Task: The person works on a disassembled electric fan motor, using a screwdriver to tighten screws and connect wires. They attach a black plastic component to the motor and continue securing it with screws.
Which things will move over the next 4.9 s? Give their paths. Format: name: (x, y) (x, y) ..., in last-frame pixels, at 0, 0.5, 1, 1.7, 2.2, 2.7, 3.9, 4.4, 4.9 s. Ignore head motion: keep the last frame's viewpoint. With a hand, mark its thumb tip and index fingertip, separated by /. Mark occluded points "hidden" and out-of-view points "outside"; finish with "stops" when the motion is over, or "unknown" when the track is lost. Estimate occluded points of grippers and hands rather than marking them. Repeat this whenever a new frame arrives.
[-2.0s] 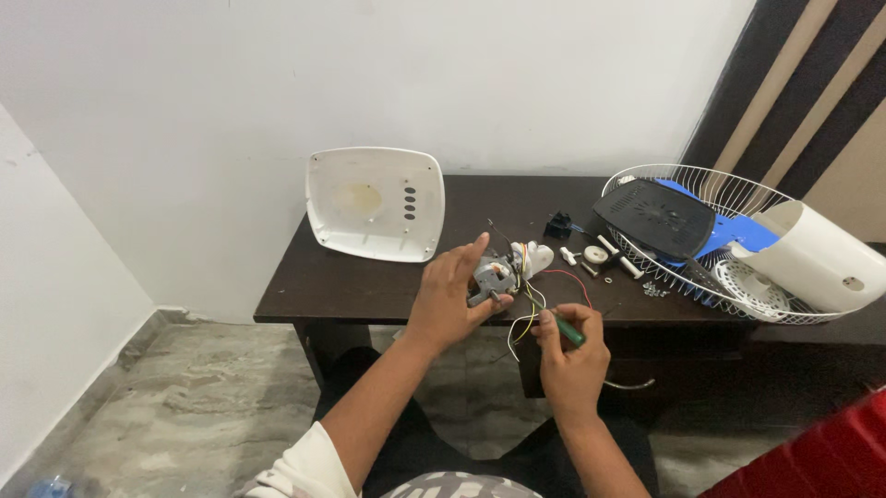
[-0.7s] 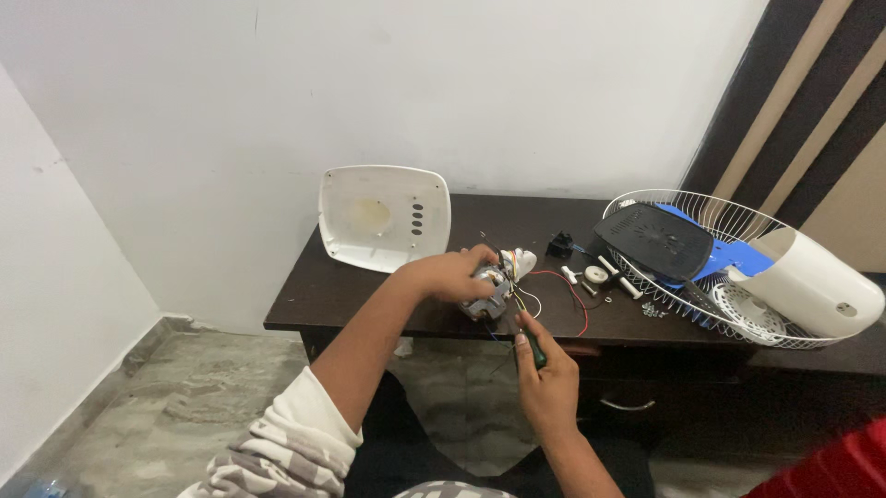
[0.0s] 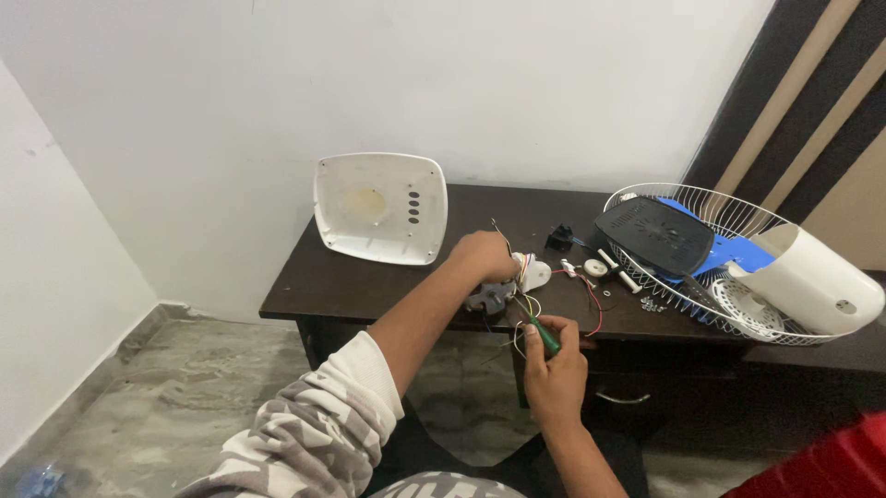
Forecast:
green-handled screwdriver: (539, 328) (543, 328) (542, 328) (539, 323) (539, 321) (535, 307) (536, 310) (544, 313) (547, 312)
left hand: (517, 265)/(498, 266) (533, 310)/(501, 277) (517, 294)/(505, 278) (516, 285)/(507, 279) (517, 286)/(507, 277) stops
right hand: (532, 325)/(543, 322) (536, 327)/(545, 324) (532, 328)/(542, 326) (530, 323)/(540, 318) (530, 321)/(540, 319) (538, 306)/(552, 301) (537, 319)/(554, 310) stops

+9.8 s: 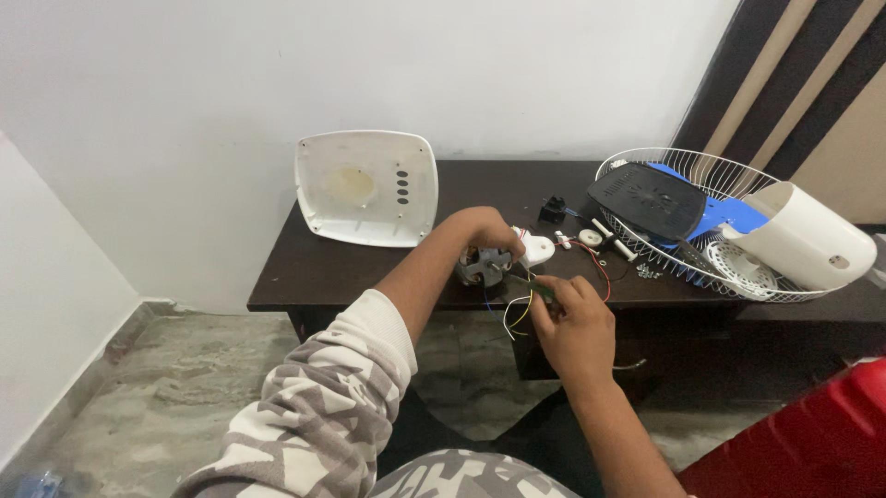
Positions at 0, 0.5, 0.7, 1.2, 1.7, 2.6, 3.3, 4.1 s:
green-handled screwdriver: (537, 288) (534, 283) (534, 285) (525, 279) (523, 275) (526, 282) (518, 274) (521, 281)
right hand: (532, 295)/(537, 278) (532, 292)/(537, 277) (531, 292)/(536, 280) (525, 290)/(529, 277) (516, 278)/(530, 292) (513, 279)/(525, 279) (526, 296)/(527, 282) (524, 280)/(529, 280)

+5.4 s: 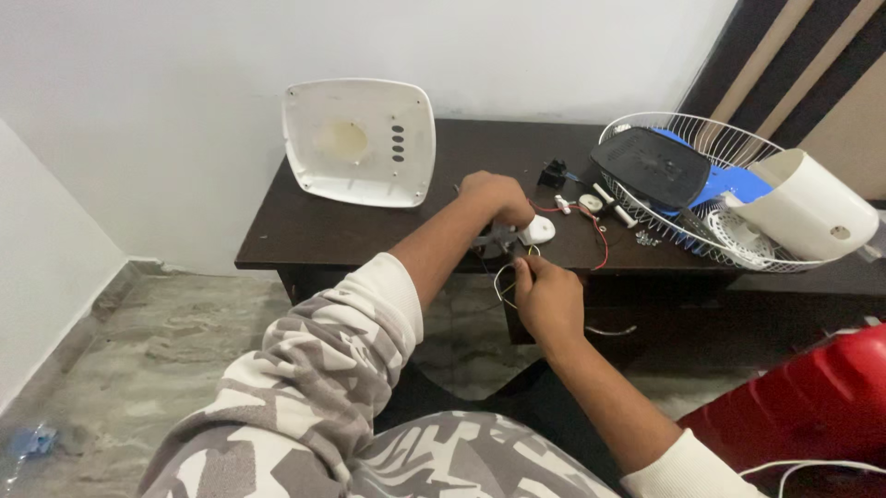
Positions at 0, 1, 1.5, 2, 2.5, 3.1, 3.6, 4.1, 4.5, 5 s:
grey metal fan motor with white bracket and wires: (496, 238) (495, 222) (496, 208) (500, 196) (484, 172) (483, 180) (490, 179) (491, 188) (510, 174) (502, 174)
green-handled screwdriver: (522, 255) (563, 105) (555, 111) (550, 124) (554, 110) hidden hidden (533, 113) stops
left hand: (515, 222)/(509, 215) (510, 214)/(501, 205) (520, 191)/(498, 187) (516, 153)/(509, 151) (478, 210)/(458, 152) (481, 226)/(446, 164) (476, 218)/(458, 149) (485, 222)/(458, 143) (509, 227)/(476, 145) (528, 209)/(469, 130)
right hand: (519, 258)/(522, 259) (567, 177)/(557, 169) (543, 180)/(545, 190) (542, 186)/(543, 193) (550, 185)/(545, 155) (548, 199)/(531, 164) (506, 219)/(519, 159) (519, 221)/(524, 194) (531, 208)/(532, 199) (540, 207)/(530, 188)

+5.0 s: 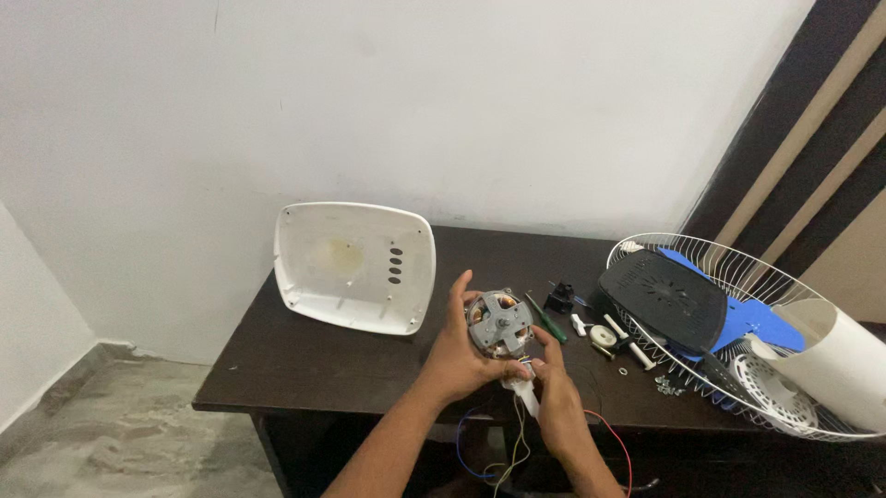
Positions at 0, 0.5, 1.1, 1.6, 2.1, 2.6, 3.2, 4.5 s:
grey metal fan motor with white bracket and wires: (500, 324) (500, 329) (498, 333) (500, 340) (497, 341) (497, 343) (500, 341) (504, 339)
black plastic gearbox housing: (561, 297) (562, 297) (559, 277) (520, 337) (514, 352) (521, 352) (583, 338) (552, 355)
left hand: (527, 376)/(465, 275) (528, 370)/(477, 301) (527, 374)/(474, 302) (530, 389)/(485, 308) (523, 387)/(485, 310) (523, 389)/(485, 307) (527, 388)/(484, 310) (533, 382)/(472, 292)
right hand: (541, 364)/(530, 333) (575, 289)/(586, 271) (551, 279)/(575, 249) (531, 362)/(525, 322) (517, 379)/(541, 314) (521, 377)/(538, 327) (596, 343)/(576, 327) (565, 355)/(565, 333)

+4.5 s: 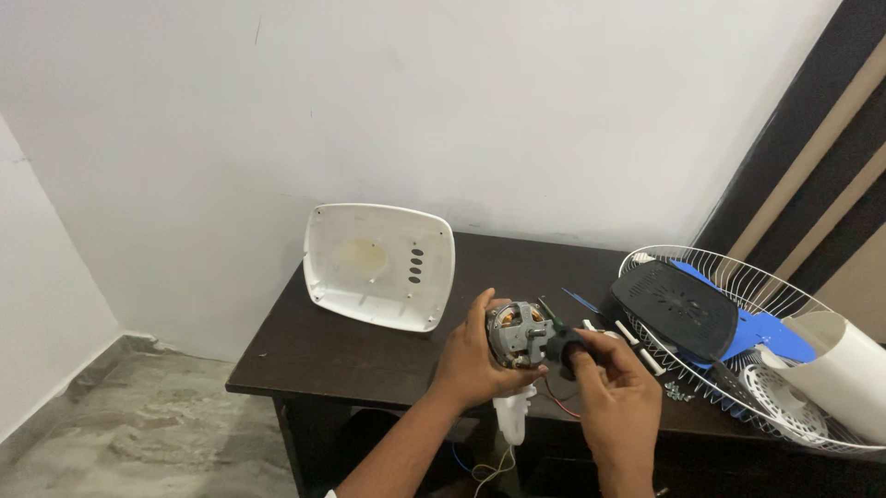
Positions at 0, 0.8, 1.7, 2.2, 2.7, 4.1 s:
black plastic gearbox housing: (565, 350) (551, 343) (544, 333) (539, 335) (530, 331) (534, 338)
right hand: (577, 350)/(578, 330) (565, 341)/(566, 326) (556, 343)/(547, 345) (568, 335)/(565, 331) (542, 345)/(546, 308) (526, 357)/(595, 314)

